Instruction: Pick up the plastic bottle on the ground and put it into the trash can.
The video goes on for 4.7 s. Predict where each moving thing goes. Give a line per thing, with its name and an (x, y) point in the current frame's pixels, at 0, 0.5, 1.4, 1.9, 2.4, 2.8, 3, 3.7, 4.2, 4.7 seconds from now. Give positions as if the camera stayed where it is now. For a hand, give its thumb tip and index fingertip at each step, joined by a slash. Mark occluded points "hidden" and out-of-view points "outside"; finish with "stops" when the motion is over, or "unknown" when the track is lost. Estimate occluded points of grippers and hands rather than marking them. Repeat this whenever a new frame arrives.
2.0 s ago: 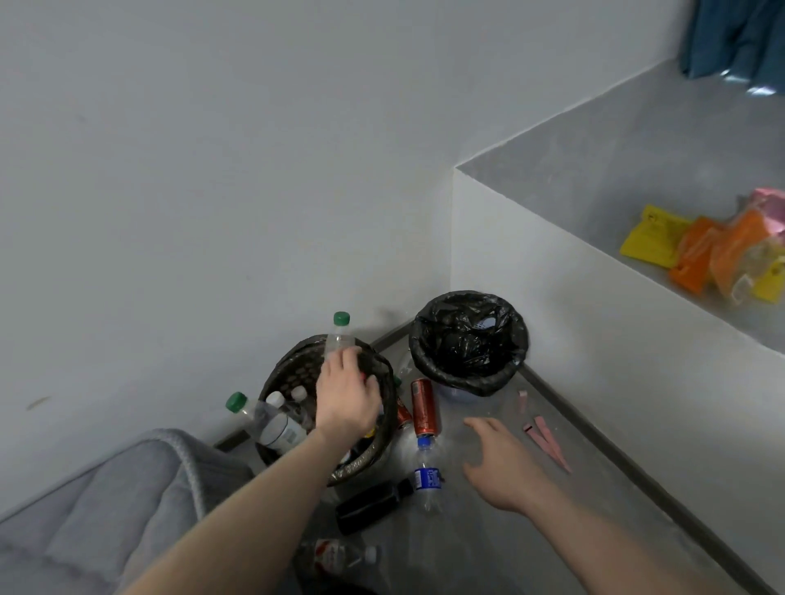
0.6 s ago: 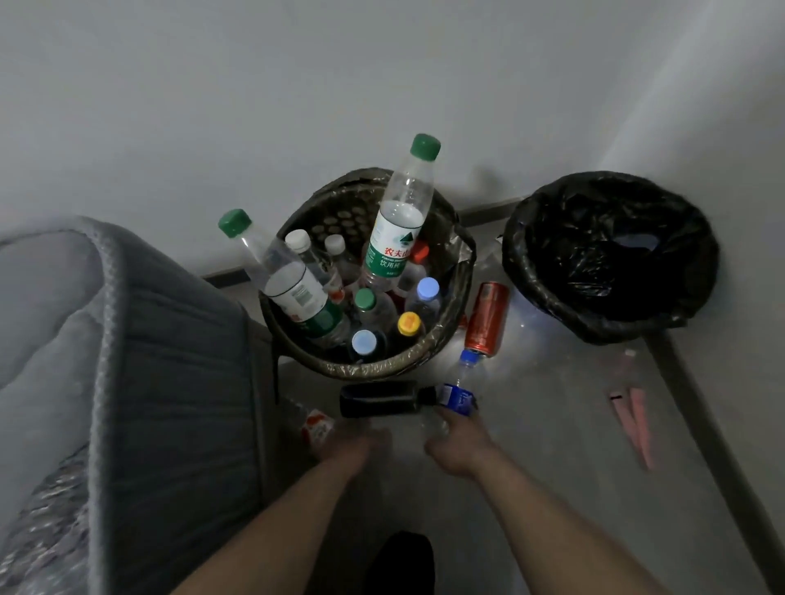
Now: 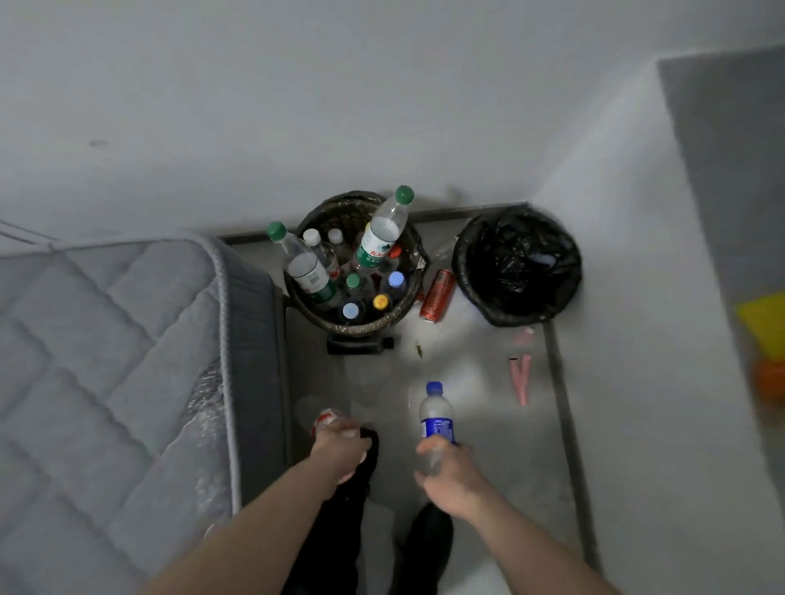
clear bottle with white cap and red-white label: (326, 422) (369, 497) (296, 190) (339, 175) (363, 181) (379, 190) (379, 194) (375, 207) (369, 201) (363, 199)
clear bottle with blue cap and blue label: (435, 424) (494, 454) (429, 252) (426, 233) (406, 247) (407, 242) (409, 241) (394, 254) (401, 249) (405, 242)
left hand: (367, 445)/(364, 433) (327, 483)/(361, 476) (288, 166)/(299, 156) (331, 154)/(339, 138) (361, 163)/(368, 143) (375, 166)/(377, 150) (364, 170)/(368, 153) (327, 231)/(332, 207) (341, 234)/(346, 199) (339, 235)/(339, 207)
right hand: (415, 477)/(417, 458) (487, 515)/(519, 509) (410, 288)/(432, 249) (406, 251)/(427, 226) (383, 260)/(405, 237) (386, 256)/(406, 233) (389, 258)/(406, 228) (384, 263)/(406, 248) (398, 263)/(411, 238) (400, 254)/(417, 230)

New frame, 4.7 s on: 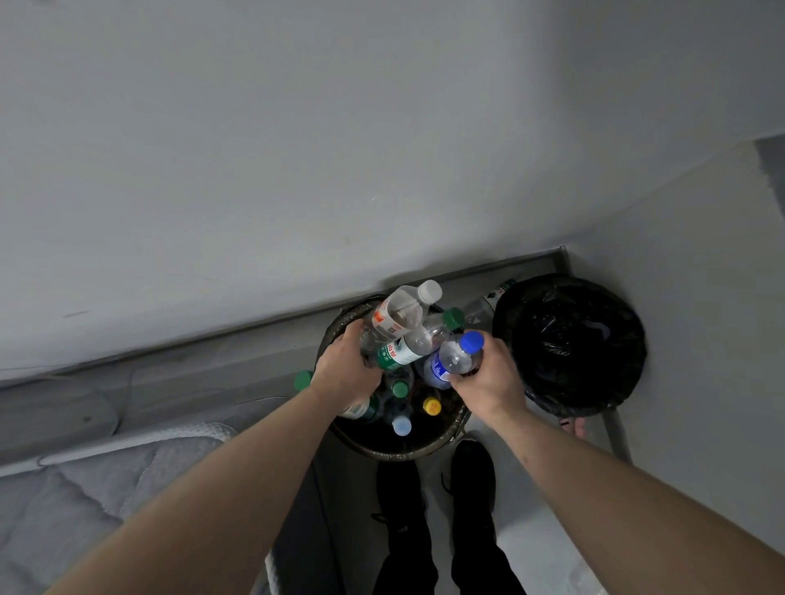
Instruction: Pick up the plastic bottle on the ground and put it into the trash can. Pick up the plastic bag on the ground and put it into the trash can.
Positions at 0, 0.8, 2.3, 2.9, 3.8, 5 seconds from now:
left hand: (376, 368)/(368, 326) (360, 425)/(358, 366) unknown
right hand: (448, 377)/(461, 342) (475, 424)/(512, 365) unknown

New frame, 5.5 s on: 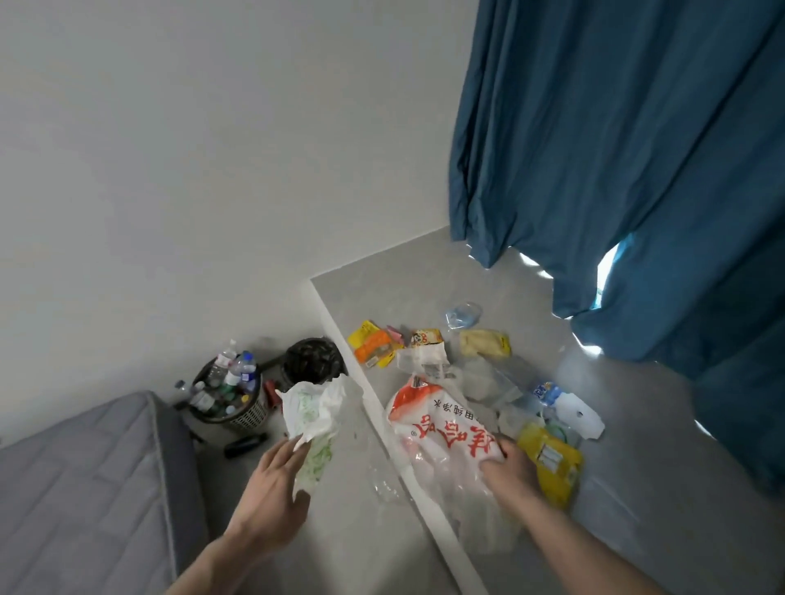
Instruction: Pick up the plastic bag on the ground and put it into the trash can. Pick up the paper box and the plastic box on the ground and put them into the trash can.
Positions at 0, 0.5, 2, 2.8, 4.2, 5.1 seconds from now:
white plastic bag with green print: (314, 415) (233, 406) (258, 321) (302, 366) hidden hidden
clear plastic bag with red lettering: (448, 448) (330, 433) (299, 345) (310, 361) (320, 388) (307, 381)
left hand: (300, 497)/(306, 441) (196, 474)/(213, 422) (233, 333)/(251, 318) (313, 351)/(313, 357) (287, 368)/(294, 365) (235, 308)/(254, 309)
right hand: (486, 467)/(481, 454) (365, 449)/(365, 441) (303, 344)/(320, 341) (318, 355)/(327, 348) (301, 386)/(315, 380) (284, 339)/(300, 326)

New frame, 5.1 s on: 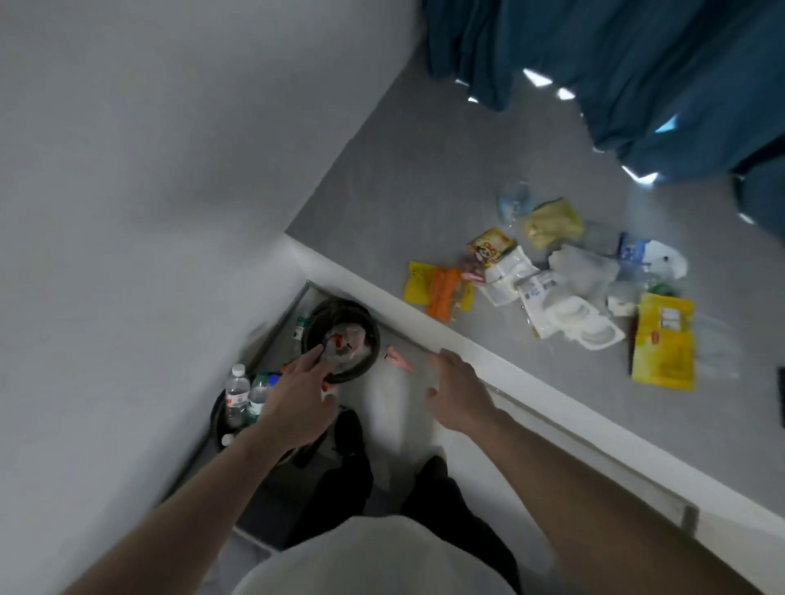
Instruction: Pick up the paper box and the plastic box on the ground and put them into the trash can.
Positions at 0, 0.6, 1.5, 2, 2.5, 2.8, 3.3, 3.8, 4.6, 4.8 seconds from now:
large flat yellow package: (664, 341) (664, 341) (664, 341) (664, 341) (664, 341) (664, 343) (646, 343) (762, 372) (767, 427) (712, 458)
white two-compartment plastic box: (584, 323) (584, 323) (584, 323) (584, 323) (584, 323) (591, 329) (625, 320) (688, 380) (686, 536) outside
left hand: (333, 391)/(337, 362) (550, 477)/(542, 413) (742, 463)/(743, 405) (747, 422)/(724, 374) (669, 356)/(649, 336) (613, 343)/(599, 323) (643, 345)/(633, 328) (732, 422)/(713, 403) outside/(735, 578) outside
right hand: (435, 387)/(429, 350) (668, 531)/(671, 462) outside outside (775, 387)/(772, 363) (683, 370)/(695, 357) (667, 368)/(669, 346) outside outside (776, 468)/(777, 467)

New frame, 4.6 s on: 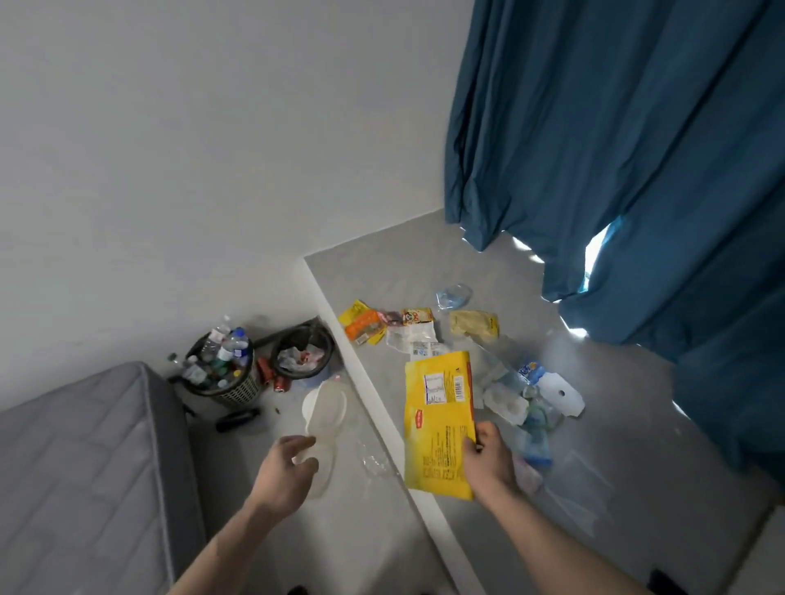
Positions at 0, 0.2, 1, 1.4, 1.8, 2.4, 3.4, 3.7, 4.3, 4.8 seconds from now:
large flat yellow package: (440, 423) (381, 413) (303, 344) (294, 308) (283, 292) (281, 290) (300, 355) (297, 348) (290, 372) (289, 364)
white two-compartment plastic box: (321, 432) (265, 431) (223, 364) (222, 329) (221, 315) (240, 299) (279, 339) (293, 341) (301, 357) (302, 354)
left hand: (317, 468)/(316, 449) (247, 464)/(256, 444) (204, 366)/(211, 358) (203, 338)/(211, 323) (196, 302)/(210, 295) (224, 288)/(229, 285) (269, 326)/(276, 325) (281, 335)/(286, 332) (290, 349)/(293, 351) (290, 348)/(298, 346)
right hand: (467, 438)/(467, 434) (407, 426)/(407, 423) (324, 348)/(325, 347) (311, 309)/(314, 309) (294, 295)/(297, 294) (288, 294)/(291, 288) (313, 353)/(316, 352) (308, 343)/(317, 340) (298, 363)/(302, 362) (305, 356)/(302, 358)

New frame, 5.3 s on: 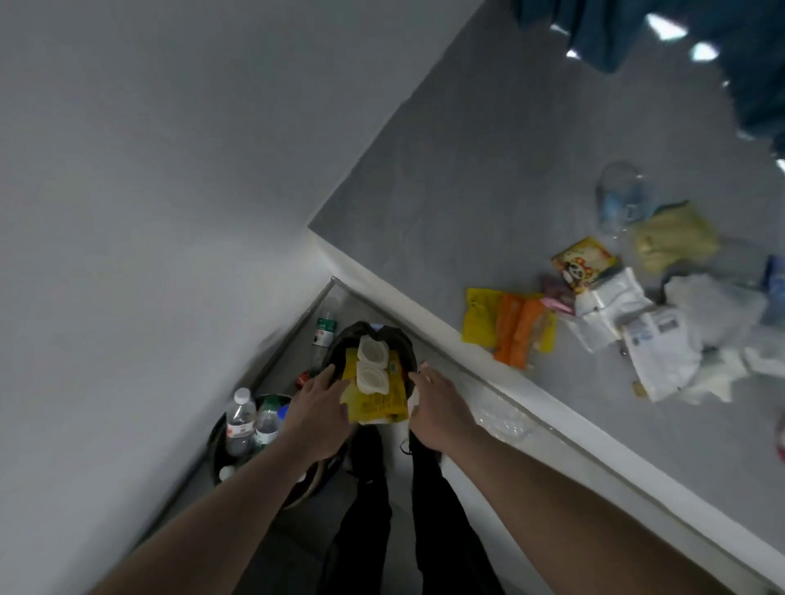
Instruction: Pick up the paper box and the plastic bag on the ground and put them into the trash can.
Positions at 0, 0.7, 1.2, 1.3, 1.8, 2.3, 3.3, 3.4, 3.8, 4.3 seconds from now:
crumpled white paper: (716, 374) (716, 374) (716, 374) (716, 374) (716, 374) (716, 374) (716, 374) (716, 374) (716, 377) outside
left hand: (348, 402)/(348, 381) (471, 526)/(482, 411) outside outside outside outside outside outside (784, 436)/(749, 395) outside
right hand: (415, 407)/(414, 374) outside/(711, 518) outside outside outside outside outside outside outside outside

